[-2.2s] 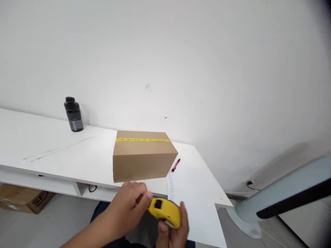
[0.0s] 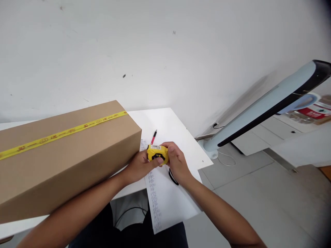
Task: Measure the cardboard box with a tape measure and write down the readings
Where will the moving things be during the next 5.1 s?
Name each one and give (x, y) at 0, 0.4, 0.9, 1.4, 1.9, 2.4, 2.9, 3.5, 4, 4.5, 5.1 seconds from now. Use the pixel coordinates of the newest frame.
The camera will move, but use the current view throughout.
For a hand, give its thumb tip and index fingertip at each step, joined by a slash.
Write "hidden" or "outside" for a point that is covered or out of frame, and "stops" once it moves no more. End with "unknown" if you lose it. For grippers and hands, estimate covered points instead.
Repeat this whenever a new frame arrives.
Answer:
yellow tape measure: (157, 154) (133, 132) (134, 134) (133, 136) (131, 134) (133, 132) stops
red and black pen: (154, 137) (154, 137) (181, 139) (172, 135) (152, 140) (150, 143) stops
left hand: (166, 160)/(163, 161) (139, 134)/(138, 135) (135, 134)/(140, 134) (134, 139)/(138, 139) (134, 134)/(136, 138) (135, 131)/(137, 135) stops
right hand: (171, 144)/(162, 148) (167, 133)/(156, 127) (171, 136)/(167, 132) (158, 135)/(158, 133) (135, 150)/(136, 152) (134, 151)/(136, 155) (134, 152)/(135, 155) (134, 153)/(136, 155) stops

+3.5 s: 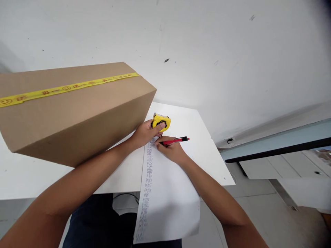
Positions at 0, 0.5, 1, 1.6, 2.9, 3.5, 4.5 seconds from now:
yellow tape measure: (161, 123) (161, 123) (161, 124) (161, 123) hidden (158, 123) outside
red and black pen: (174, 141) (174, 140) (173, 140) (174, 140) (194, 131) (171, 133) (180, 146)
right hand: (155, 145)/(156, 147) (157, 143)/(157, 146) (157, 144)/(157, 146) (158, 144)/(158, 147) (176, 127)/(174, 131) (180, 132)/(171, 122) (173, 186)/(155, 177)

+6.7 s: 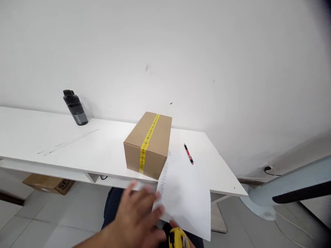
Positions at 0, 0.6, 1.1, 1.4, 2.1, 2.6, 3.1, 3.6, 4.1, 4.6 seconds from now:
yellow tape measure: hidden (147, 240) (196, 196) (195, 161) (180, 149) (182, 150) (186, 153) (183, 188) (179, 193) (192, 195)
left hand: (156, 219)/(159, 203) outside/(142, 239) (103, 138)/(111, 142) (124, 134)/(127, 135) (123, 144)/(125, 141) (123, 144)/(124, 141) (120, 146)/(120, 143) (165, 194)/(157, 173) (169, 206)/(165, 190) (187, 173)/(182, 155)

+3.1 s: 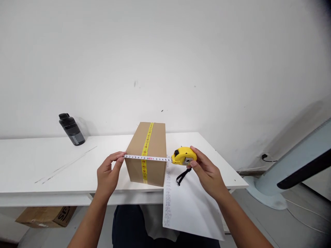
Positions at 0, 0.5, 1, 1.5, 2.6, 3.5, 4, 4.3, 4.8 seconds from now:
cardboard box with yellow tape: (147, 153) (147, 153) (147, 153) (147, 153) (138, 162) (146, 159) stops
yellow tape measure: (184, 156) (187, 189) (184, 196) (198, 196) (199, 182) (183, 184) (181, 185) (210, 163) (198, 150)
left hand: (122, 160)/(122, 157) (171, 200)/(161, 180) (178, 211)/(171, 196) (186, 174)/(180, 158) (104, 156)/(110, 157) (151, 183)/(156, 183) (144, 187)/(152, 185) (109, 159)/(110, 155) unknown
right hand: (192, 162)/(190, 149) (197, 196)/(193, 176) (194, 197)/(183, 178) (204, 198)/(195, 181) (203, 181)/(203, 168) (182, 184)/(182, 168) (181, 187)/(182, 171) (204, 167)/(214, 154) (198, 153)/(202, 141)

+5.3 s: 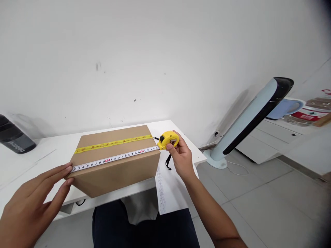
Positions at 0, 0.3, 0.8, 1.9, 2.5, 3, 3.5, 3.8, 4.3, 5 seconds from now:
cardboard box with yellow tape: (114, 159) (114, 159) (114, 159) (114, 159) (114, 159) (120, 161) (120, 162) (112, 168) (110, 165) (115, 166)
yellow tape measure: (169, 141) (169, 141) (169, 141) (169, 174) (176, 177) (159, 189) (170, 164) (162, 164) (160, 155) (159, 179)
left hand: (70, 183)/(70, 168) (67, 182)/(69, 170) (66, 182)/(68, 171) (127, 201)/(131, 204) (143, 197)/(142, 191) (95, 201)/(92, 193) (97, 209)/(78, 194) (79, 190)/(75, 178) (82, 199)/(67, 183) (111, 231)/(102, 210)
right hand: (168, 143)/(170, 130) (168, 143)/(172, 130) (168, 144)/(173, 132) (169, 181)/(170, 156) (175, 181)/(172, 162) (158, 189)/(155, 165) (170, 161)/(156, 151) (164, 160)/(150, 152) (161, 156)/(152, 138) (163, 182)/(150, 166)

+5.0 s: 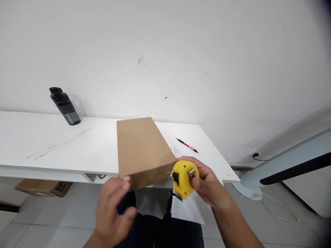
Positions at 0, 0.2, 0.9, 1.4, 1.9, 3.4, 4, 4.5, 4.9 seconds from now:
yellow tape measure: (185, 178) (166, 188) (188, 147) (190, 150) (187, 149) (173, 181) (177, 183) (180, 181) (178, 148)
white paper sheet with handwritten numbers: (191, 179) (191, 179) (191, 179) (191, 179) (191, 179) (191, 179) (191, 179) (191, 179) (200, 182)
left hand: (134, 205)/(129, 185) (152, 204)/(151, 197) (107, 180)/(112, 179) (111, 178)/(118, 171) (117, 181)/(123, 169) (157, 188)/(162, 189) (166, 189)/(171, 187) (166, 187)/(172, 184) (180, 176)/(180, 163)
right hand: (192, 182)/(176, 163) (164, 198)/(164, 171) (191, 148)/(193, 136) (193, 153)/(195, 142) (189, 153)/(192, 142) (176, 186)/(176, 168) (183, 183)/(178, 173) (184, 184)/(182, 174) (180, 141)/(178, 144)

